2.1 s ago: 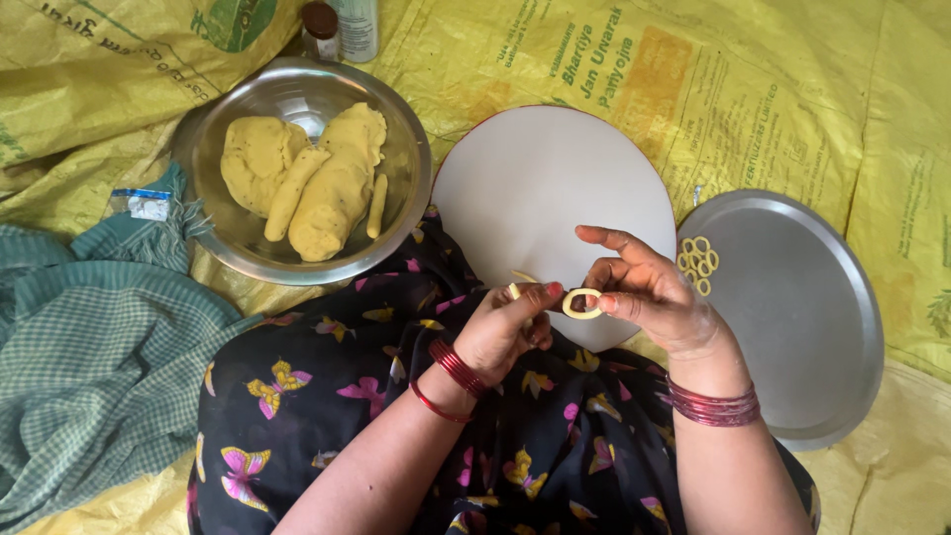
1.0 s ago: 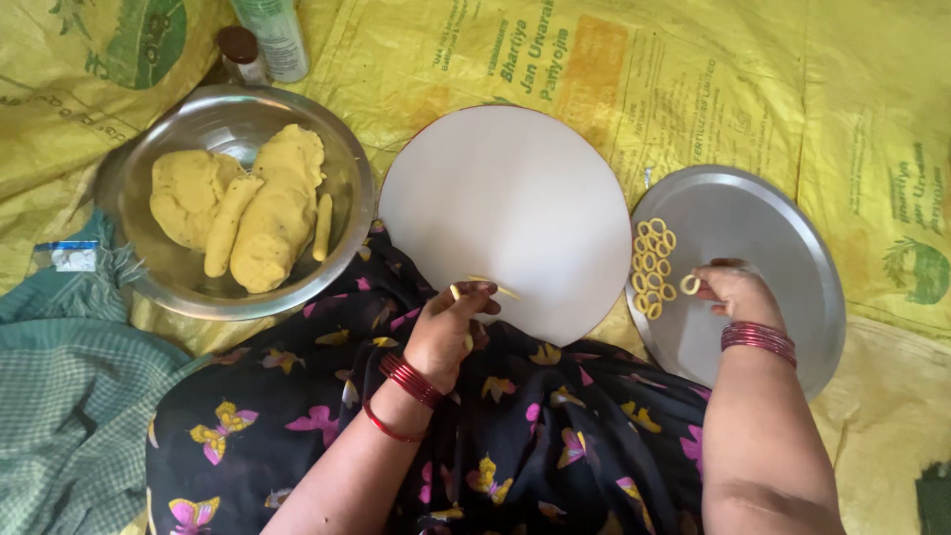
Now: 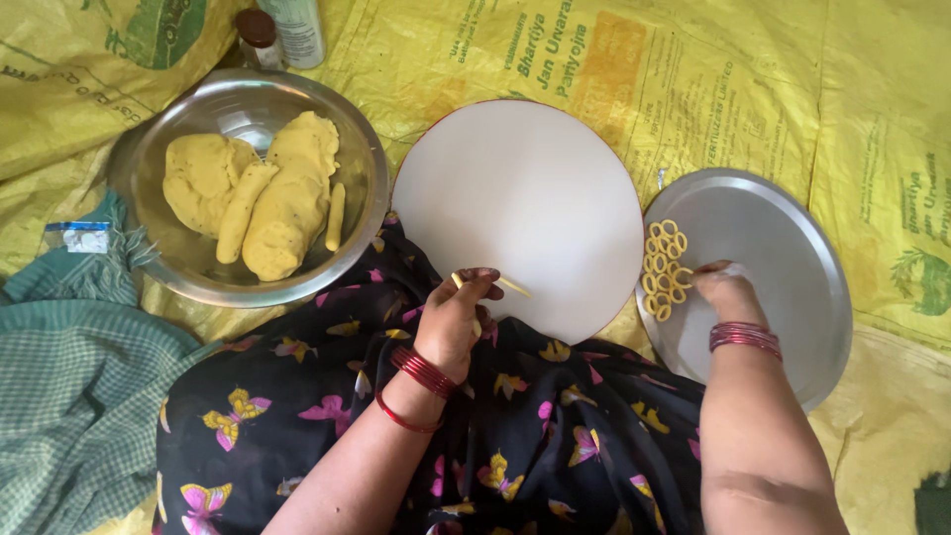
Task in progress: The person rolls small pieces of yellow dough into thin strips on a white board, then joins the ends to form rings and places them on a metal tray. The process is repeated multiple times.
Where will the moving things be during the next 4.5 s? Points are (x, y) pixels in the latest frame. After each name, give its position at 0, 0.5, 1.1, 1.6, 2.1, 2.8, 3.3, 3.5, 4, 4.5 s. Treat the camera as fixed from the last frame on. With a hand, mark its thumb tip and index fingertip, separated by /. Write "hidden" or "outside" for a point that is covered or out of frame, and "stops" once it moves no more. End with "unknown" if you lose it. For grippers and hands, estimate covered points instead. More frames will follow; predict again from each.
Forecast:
yellow dough ring: (684, 278) (598, 264) (528, 305) (523, 309) (528, 303) (543, 315) (538, 307) (529, 300) (531, 285) (528, 291)
short yellow dough strip: (459, 282) (472, 286) (480, 292) (484, 295) (489, 298) (496, 306) (490, 300) (484, 293) stops
tiny dough scrap: hidden hidden hidden hidden hidden hidden hidden (584, 263) (559, 259) (559, 259)
left hand: (484, 276)/(495, 277) (508, 283)/(511, 278) (521, 299)/(517, 296) (523, 299)/(527, 302) (531, 306)/(531, 308) (538, 316)/(539, 319) (533, 308)/(534, 314) (522, 292)/(529, 298) (514, 286)/(523, 292) (522, 293)/(525, 299)
right hand: (680, 279)/(691, 275) (614, 263)/(610, 256) (552, 308)/(538, 292) (544, 313)/(533, 293) (543, 314)/(536, 298) (546, 331)/(539, 310) (574, 286)/(563, 287) (591, 264)/(588, 248) (537, 295)/(538, 282) (539, 301)/(530, 284)

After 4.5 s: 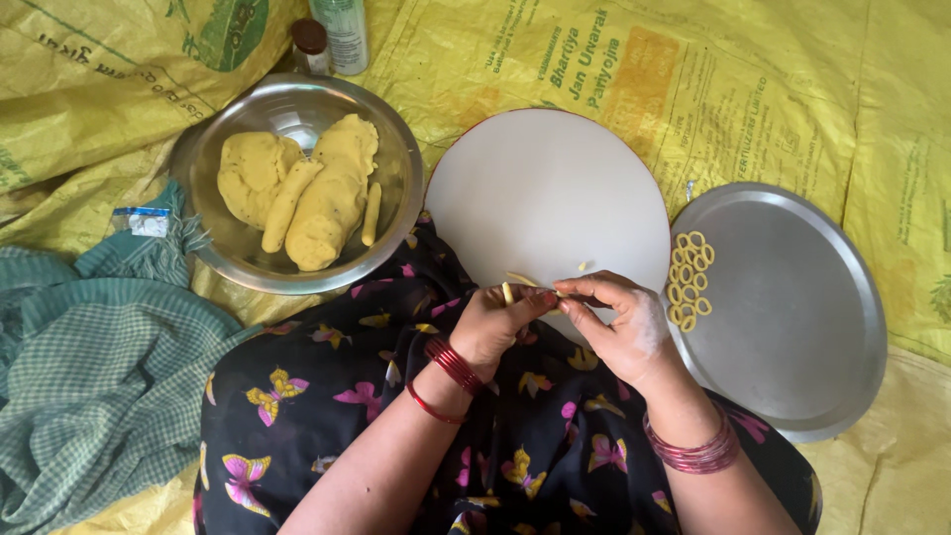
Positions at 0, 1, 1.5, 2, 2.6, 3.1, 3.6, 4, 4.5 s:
yellow dough ring: (556, 294) (570, 300) (576, 291) (599, 295) (786, 267) (739, 286) (731, 296) stops
left hand: (550, 296)/(553, 302) (556, 299)/(557, 308) (555, 294)/(555, 301) (544, 281)/(549, 290) (535, 286)/(547, 295) (535, 286)/(548, 296) (535, 288)/(547, 297) (528, 283)/(540, 288) (489, 259)/(492, 252)
right hand: (566, 304)/(558, 287) (580, 306)/(578, 262) (580, 300)/(573, 263) (585, 302)/(578, 258) (757, 269)/(776, 250) (710, 290)/(730, 281) (706, 295)/(724, 291) (729, 284)/(736, 278) (597, 268)/(589, 257)

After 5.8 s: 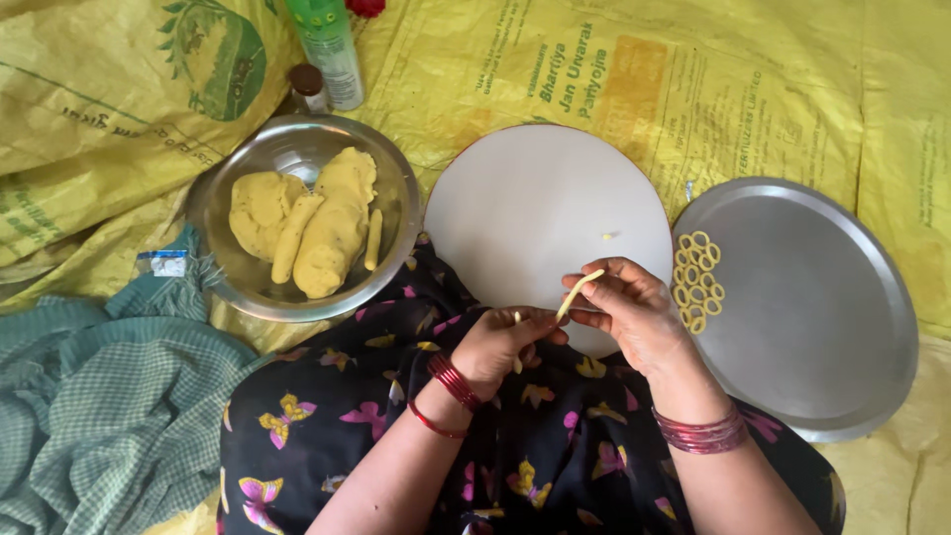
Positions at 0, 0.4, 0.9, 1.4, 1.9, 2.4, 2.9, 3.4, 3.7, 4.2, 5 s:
thin yellow dough piece: (576, 290) (545, 282) (529, 284) (530, 287) (545, 291) (558, 306) (548, 301) (537, 322) (531, 333) (543, 305) (549, 307)
short yellow dough strip: (517, 321) (499, 325) (503, 323) (494, 309) (509, 314) (509, 330) (510, 346) (519, 355) (494, 333) (498, 333) (504, 306)
left hand: (549, 318)/(560, 324) (524, 295)/(532, 292) (521, 293)/(529, 290) (525, 297)/(532, 291) (535, 301)/(549, 303) (527, 294)/(548, 304) (518, 291)/(540, 294) (530, 297)/(550, 309) (490, 283)/(504, 279) (499, 284)/(509, 282) (533, 303)/(536, 301)
right hand: (595, 286)/(587, 275) (561, 295)/(561, 280) (550, 299)/(557, 290) (546, 307)/(548, 294) (555, 312)/(567, 276) (550, 321)/(564, 264) (558, 318)/(567, 265) (573, 290)/(560, 288) (563, 309)/(562, 293) (547, 318)/(546, 311) (567, 294)/(550, 301)

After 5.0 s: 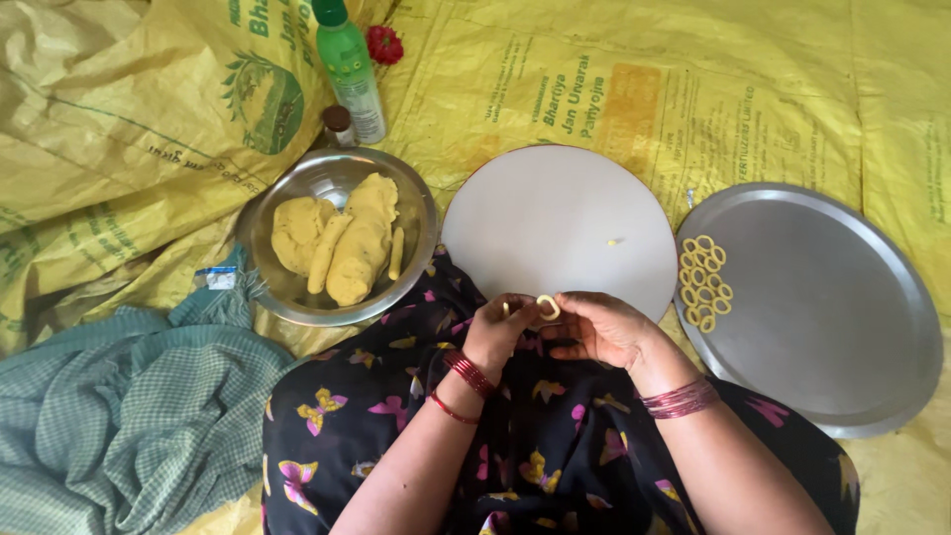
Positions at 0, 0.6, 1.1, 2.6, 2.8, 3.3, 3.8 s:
thin yellow dough piece: (547, 308) (586, 286) (748, 294) hidden hidden hidden hidden
short yellow dough strip: (507, 309) (505, 310) (505, 346) (518, 317) (510, 304) (634, 244) (568, 270)
left hand: (534, 306)/(537, 305) (532, 307)/(533, 304) (513, 302)/(514, 291) (522, 306)/(517, 300) (526, 302)/(519, 295) (523, 307)/(527, 297) (548, 331)/(543, 323)
right hand: (564, 296)/(549, 304) (597, 287)/(589, 279) (746, 285)/(745, 293) (599, 260)/(597, 259) (532, 311)/(522, 303) (639, 249)/(645, 234) (570, 279)/(567, 264)

